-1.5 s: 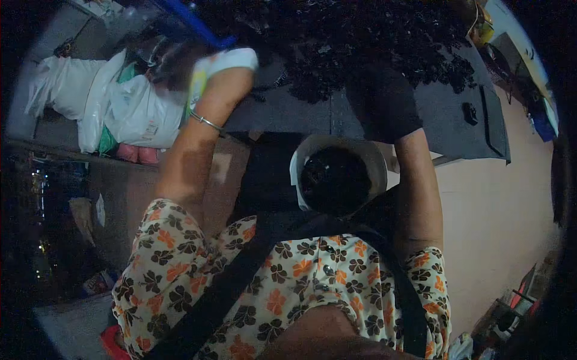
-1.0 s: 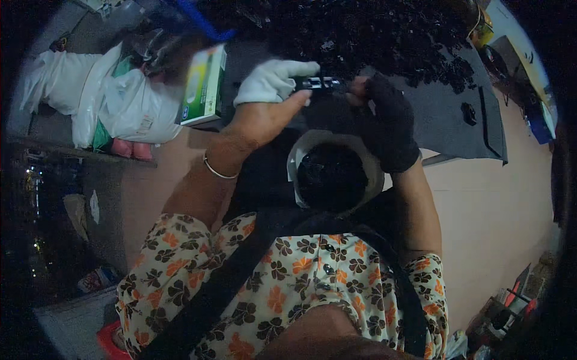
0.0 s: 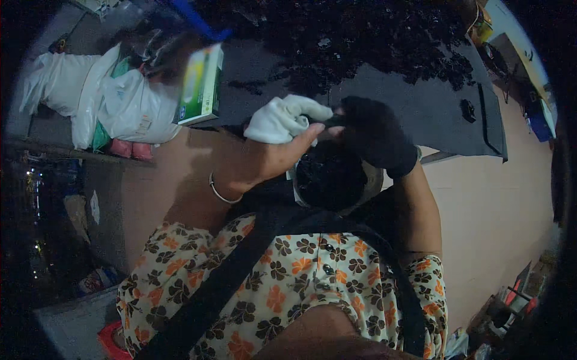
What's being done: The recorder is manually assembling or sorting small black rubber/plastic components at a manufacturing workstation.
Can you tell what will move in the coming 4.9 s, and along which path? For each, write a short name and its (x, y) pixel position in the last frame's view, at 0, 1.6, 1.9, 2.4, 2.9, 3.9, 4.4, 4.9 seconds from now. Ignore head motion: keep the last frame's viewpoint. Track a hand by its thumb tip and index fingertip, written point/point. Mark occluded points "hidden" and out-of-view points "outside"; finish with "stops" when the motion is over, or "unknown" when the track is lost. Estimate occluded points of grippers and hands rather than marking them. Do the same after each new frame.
green and yellow cardboard box: (200, 85) (200, 85) (200, 85) (200, 85) (200, 85) (214, 76) (257, 175) (472, 117)
black plastic clip: hidden (307, 76) (322, 85) (329, 93) (330, 101) hidden hidden hidden
left hand: (319, 127)/(321, 111) (305, 84)/(305, 64) (318, 96)/(323, 73) (323, 106)/(332, 82) (329, 112)/(334, 90) (221, 106)/(199, 84) (245, 198)/(247, 129) (249, 161)/(228, 117)
right hand: (336, 128)/(340, 111) (364, 94)/(368, 73) (376, 89)/(372, 78) (354, 107)/(353, 91) (349, 120)/(348, 98) (347, 134)/(351, 123) (316, 168)/(304, 143) (475, 161)/(485, 144)

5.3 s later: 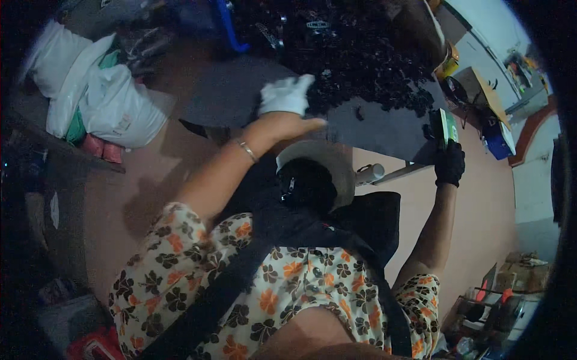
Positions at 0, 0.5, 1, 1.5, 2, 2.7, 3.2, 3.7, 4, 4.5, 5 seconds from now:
black plastic clip: hidden hidden (302, 70) (291, 87) (319, 120) (321, 112) (326, 119) (324, 139) hidden hidden hidden
black plastic clip: hidden hidden hidden hidden hidden hidden hidden hidden hidden (299, 83) (325, 113)
left hand: (316, 119)/(307, 77) (316, 71)/(319, 56) (301, 73)/(305, 66) (287, 93)/(292, 81) (317, 126)/(324, 115) (317, 123)/(321, 110) (321, 128)/(325, 115) (317, 128)/(320, 114) (289, 74)/(286, 64) (284, 76)/(294, 75) (319, 117)/(326, 103)
right hand: (444, 146)/(448, 146) (323, 123)/(319, 100) (351, 109)/(354, 98) (350, 119)/(351, 93) (335, 132)/(334, 123) (347, 126)/(349, 120) (329, 129)/(330, 127) (336, 147)/(340, 135) (378, 135)/(378, 121) (365, 130)/(368, 122) (345, 132)/(344, 125)

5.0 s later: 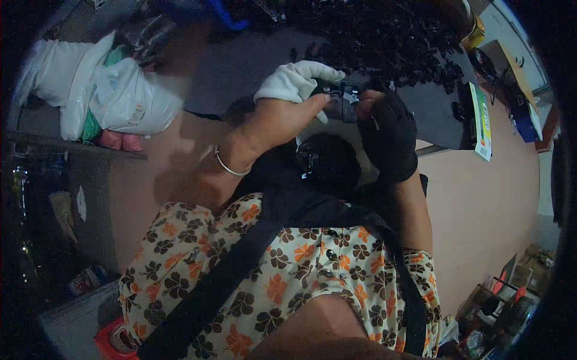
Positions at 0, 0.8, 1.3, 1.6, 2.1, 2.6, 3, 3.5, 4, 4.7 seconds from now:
black plastic clip: (338, 91) (350, 89) (344, 99) (349, 115) (335, 103) (334, 103) (329, 95) (306, 81) (319, 90) (324, 95)
left hand: (331, 97)/(339, 80) (339, 115)/(358, 99) (332, 110)/(341, 96) (339, 118)/(348, 110) (341, 117)/(347, 95) (325, 106)/(337, 90) (322, 100)/(329, 87) (303, 90)/(308, 77) (315, 96)/(319, 83) (325, 103)/(330, 90)
right hand: (363, 112)/(361, 104) (356, 102)/(352, 110) (350, 106)/(359, 100) (348, 124)/(354, 117) (353, 117)/(353, 115) (332, 110)/(332, 101) (341, 107)/(342, 97) (336, 101)/(338, 90) (336, 101)/(336, 87) (337, 102)/(338, 96)

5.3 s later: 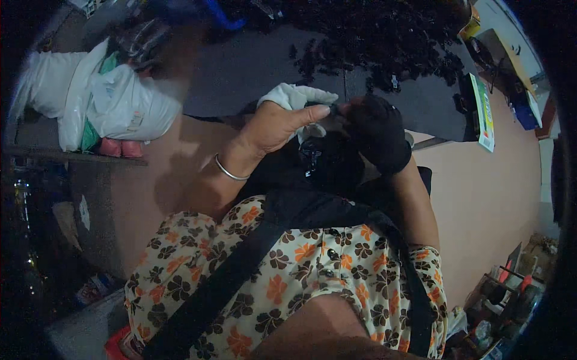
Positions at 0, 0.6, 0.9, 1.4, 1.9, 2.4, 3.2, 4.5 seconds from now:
black plastic clip: hidden hidden hidden (322, 34) (345, 74) (357, 72) (342, 124) hidden
left hand: (325, 110)/(332, 99) (329, 104)/(333, 89) (298, 25)/(304, 16) (315, 37)/(322, 30) (342, 82)/(353, 69) (346, 93)/(353, 83) (304, 80)/(300, 57) (285, 69)/(289, 51)
right hand: (344, 124)/(341, 109) (353, 123)/(353, 109) (393, 93)/(393, 75) (388, 87)/(388, 72) (365, 85)/(364, 80) (358, 86)/(354, 95) (368, 114)/(371, 102) (376, 85)/(376, 68)

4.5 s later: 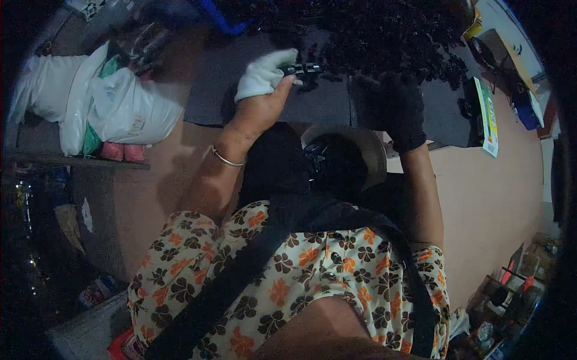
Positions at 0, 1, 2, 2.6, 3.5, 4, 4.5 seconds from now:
black plastic clip: (303, 69) (327, 97) (333, 120) hidden hidden hidden hidden
black plastic clip: hidden hidden hidden hidden (323, 82) (329, 89) (345, 84)
left hand: (288, 74)/(292, 56) (324, 106)/(332, 89) (329, 124)/(333, 111) (292, 48)/(292, 40) (316, 88)/(324, 70) (327, 96)/(332, 80) (337, 110)/(343, 96)
right hand: (380, 91)/(381, 73) (350, 110)/(347, 102) (334, 127)/(340, 113) (369, 102)/(367, 85) (347, 94)/(347, 82) (356, 99)/(355, 88) (349, 99)/(347, 102)

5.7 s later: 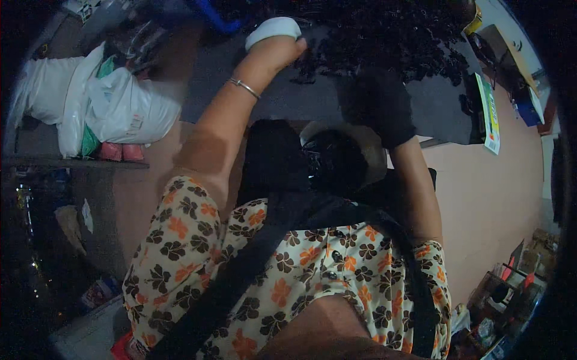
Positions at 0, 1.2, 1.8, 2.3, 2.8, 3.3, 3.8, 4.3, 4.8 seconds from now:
black plastic clip: hidden (321, 82) (328, 107) hidden hidden hidden hidden hidden hidden
black plastic clip: hidden hidden hidden hidden (304, 48) (328, 82) (328, 86) (321, 89) (323, 100)
left hand: (302, 40)/(293, 35) (323, 92)/(325, 75) (327, 105)/(329, 89) (285, 31)/(288, 28) (297, 49)/(303, 43) (316, 77)/(332, 71) (327, 89)/(333, 78) (325, 93)/(326, 83) (320, 101)/(328, 91)
right hand: (364, 86)/(361, 74) (348, 98)/(343, 85) (338, 119)/(340, 105) (363, 81)/(367, 63) (354, 94)/(349, 74) (351, 76)/(340, 81) (351, 77)/(343, 79) (336, 105)/(336, 90) (338, 114)/(338, 102)

